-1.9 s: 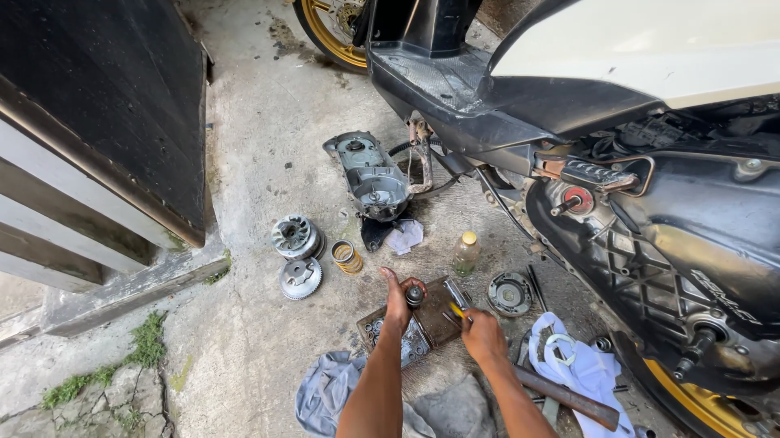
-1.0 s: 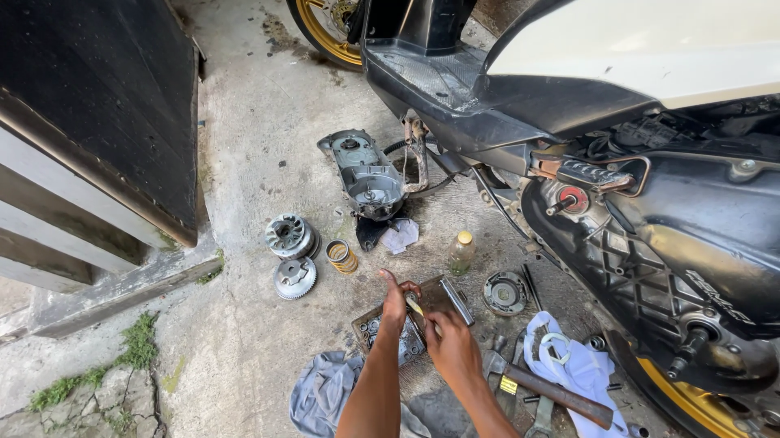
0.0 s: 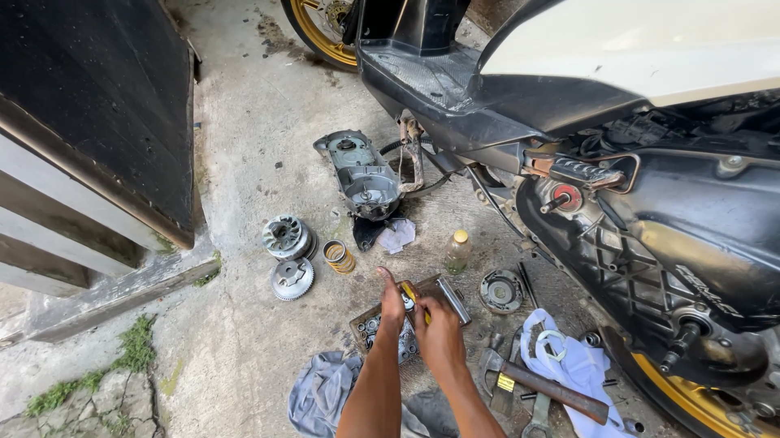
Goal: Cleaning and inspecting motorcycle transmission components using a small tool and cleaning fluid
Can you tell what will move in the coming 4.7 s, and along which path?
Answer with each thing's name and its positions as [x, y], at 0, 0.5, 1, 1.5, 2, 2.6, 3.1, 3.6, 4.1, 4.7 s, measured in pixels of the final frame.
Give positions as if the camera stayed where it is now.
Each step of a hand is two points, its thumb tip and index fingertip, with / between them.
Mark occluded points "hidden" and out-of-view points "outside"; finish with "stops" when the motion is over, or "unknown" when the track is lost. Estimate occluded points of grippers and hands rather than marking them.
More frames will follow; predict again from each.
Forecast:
small metal starter pinion gear: [407, 299] [407, 298] [411, 303] [411, 309] [409, 306] [413, 312] [408, 309] [414, 309] [416, 313] [410, 309]
yellow toothbrush: [420, 308] [425, 322] [467, 320] [436, 306] [457, 313] [445, 312] [457, 316] stops
left hand: [379, 272]/[390, 279] [376, 269]/[415, 298] [407, 284]/[416, 296] [401, 284]/[418, 295] [406, 289]/[420, 297] [418, 292]/[420, 305] [405, 288]/[420, 299] [410, 291]/[418, 307] [417, 287]/[421, 302] [403, 280]/[415, 301]
right hand: [421, 312]/[420, 307] [427, 332]/[426, 324] [470, 331]/[469, 331] [431, 306]/[430, 303] [450, 310]/[450, 308] [437, 309]/[434, 309] [450, 314]/[449, 314] [447, 312]/[444, 310] [438, 313]/[437, 311] [448, 312]/[445, 306]

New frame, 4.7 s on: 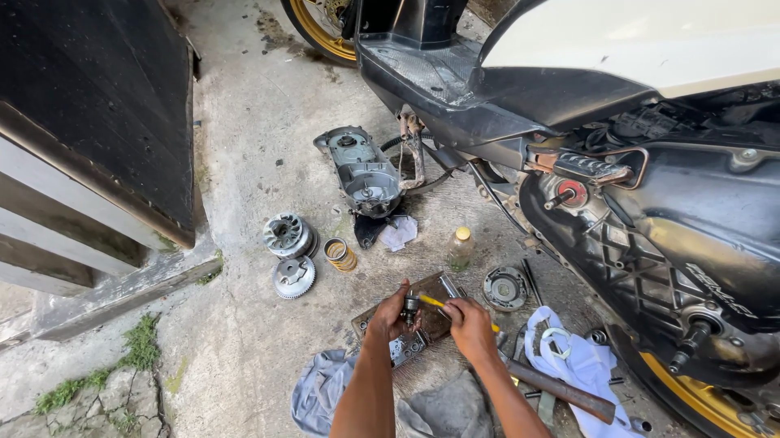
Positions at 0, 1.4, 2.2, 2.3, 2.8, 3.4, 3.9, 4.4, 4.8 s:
yellow toothbrush: [453, 311] [463, 312] [435, 315] [446, 312] [437, 312] [432, 313] [433, 314] [454, 310] [435, 321]
right hand: [450, 309]/[447, 303] [463, 314]/[460, 308] [433, 317]/[433, 309] [442, 312]/[445, 308] [434, 315]/[434, 308] [430, 315]/[430, 311] [430, 315]/[431, 309] [450, 311]/[450, 306] [431, 322]/[428, 316]

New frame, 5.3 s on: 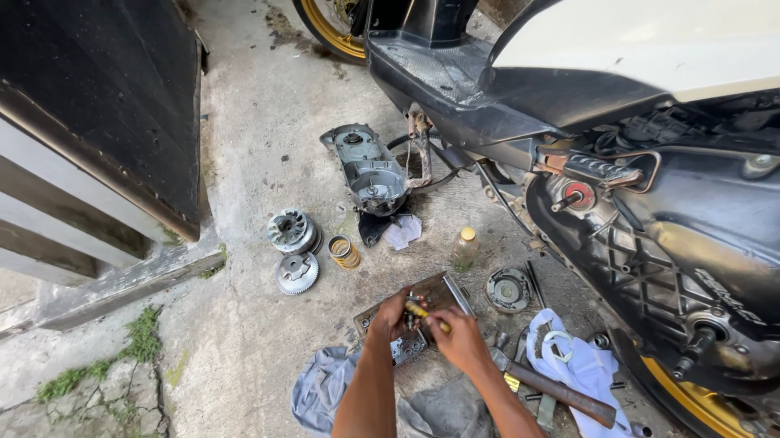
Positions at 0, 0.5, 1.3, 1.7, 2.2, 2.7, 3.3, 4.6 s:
yellow toothbrush: [436, 321] [437, 320] [442, 315] [447, 314] [475, 326] [434, 315] [436, 311] [457, 308]
left hand: [407, 286]/[419, 299] [406, 281]/[426, 297] [411, 279]/[423, 288] [407, 282]/[419, 282] [408, 282]/[418, 286] [403, 284]/[413, 288] [411, 282]/[422, 289] [409, 287]/[424, 287]
right hand: [432, 323]/[430, 316] [433, 323]/[431, 315] [437, 320]/[438, 314] [444, 315]/[446, 312] [472, 324]/[470, 322] [428, 315]/[428, 304] [433, 313]/[432, 303] [455, 311]/[454, 305]

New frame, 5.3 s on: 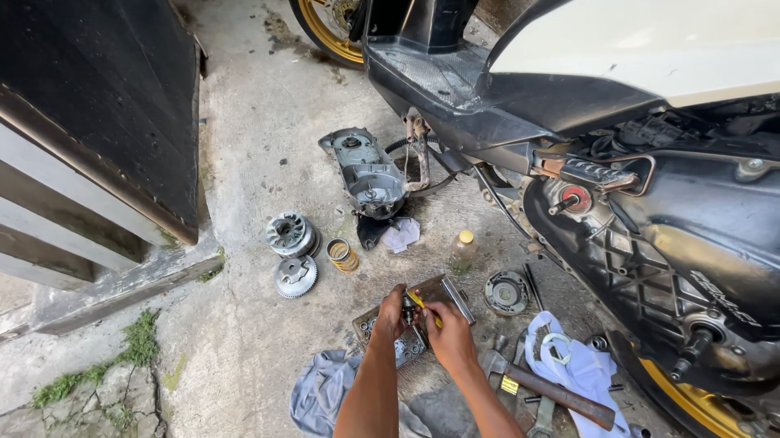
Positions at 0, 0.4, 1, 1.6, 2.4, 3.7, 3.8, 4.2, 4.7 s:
yellow toothbrush: [431, 314] [445, 311] [436, 325] [471, 321] [441, 311] [447, 311] [440, 314] [453, 317] [447, 315]
right hand: [428, 315]/[428, 308] [444, 312]/[444, 305] [432, 327]/[429, 318] [473, 326]/[470, 317] [438, 310]/[438, 302] [444, 312]/[443, 301] [435, 315]/[435, 304] [451, 318]/[449, 308] [441, 314]/[436, 304]

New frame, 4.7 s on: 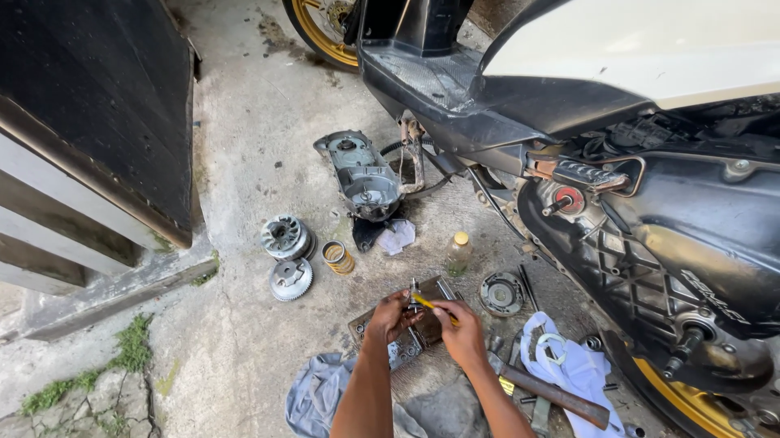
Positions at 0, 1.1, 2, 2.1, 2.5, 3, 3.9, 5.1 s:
yellow toothbrush: [444, 315] [457, 314] [430, 311] stops
left hand: [408, 296]/[414, 291] [406, 292]/[410, 297] [405, 288]/[404, 297] [403, 288]/[401, 296] [401, 285]/[401, 298] [409, 291]/[408, 302] [407, 286]/[399, 305] [408, 290]/[409, 313]
right hand: [437, 314]/[433, 304] [454, 317]/[452, 308] [429, 314]/[428, 302] [427, 313]/[427, 302] [426, 319]/[424, 308] [430, 313]/[429, 302] [424, 322]/[423, 312] [427, 318]/[425, 308]

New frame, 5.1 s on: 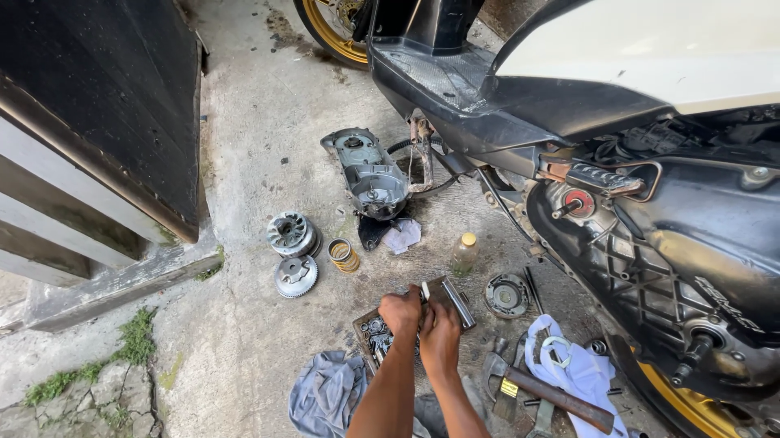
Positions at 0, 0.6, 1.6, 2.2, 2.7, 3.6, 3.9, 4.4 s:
small metal starter pinion gear: [419, 298] [435, 299] [438, 304] [435, 300] [416, 297] [416, 291] [415, 289] [420, 296]
yellow toothbrush: [431, 308] [458, 329] [460, 327] [457, 323] [464, 313] [468, 322] stops
clear plastic bottle with yellow cap: [466, 254] [466, 254] [466, 254] [466, 254] [466, 254] [467, 273] [482, 295] [486, 303]
left hand: [411, 286]/[413, 309] [428, 286]/[429, 301] [431, 293]/[428, 319] [427, 293]/[429, 307] [411, 290]/[411, 298] [409, 289]/[406, 292] [412, 286]/[408, 288] [418, 288]/[412, 292]
right hand: [431, 314]/[429, 304] [447, 297]/[442, 309] [448, 320]/[445, 302] [443, 315]/[440, 297] [457, 309]/[459, 300] [458, 282]/[469, 260] [468, 306]/[464, 278] [469, 314]/[469, 291]

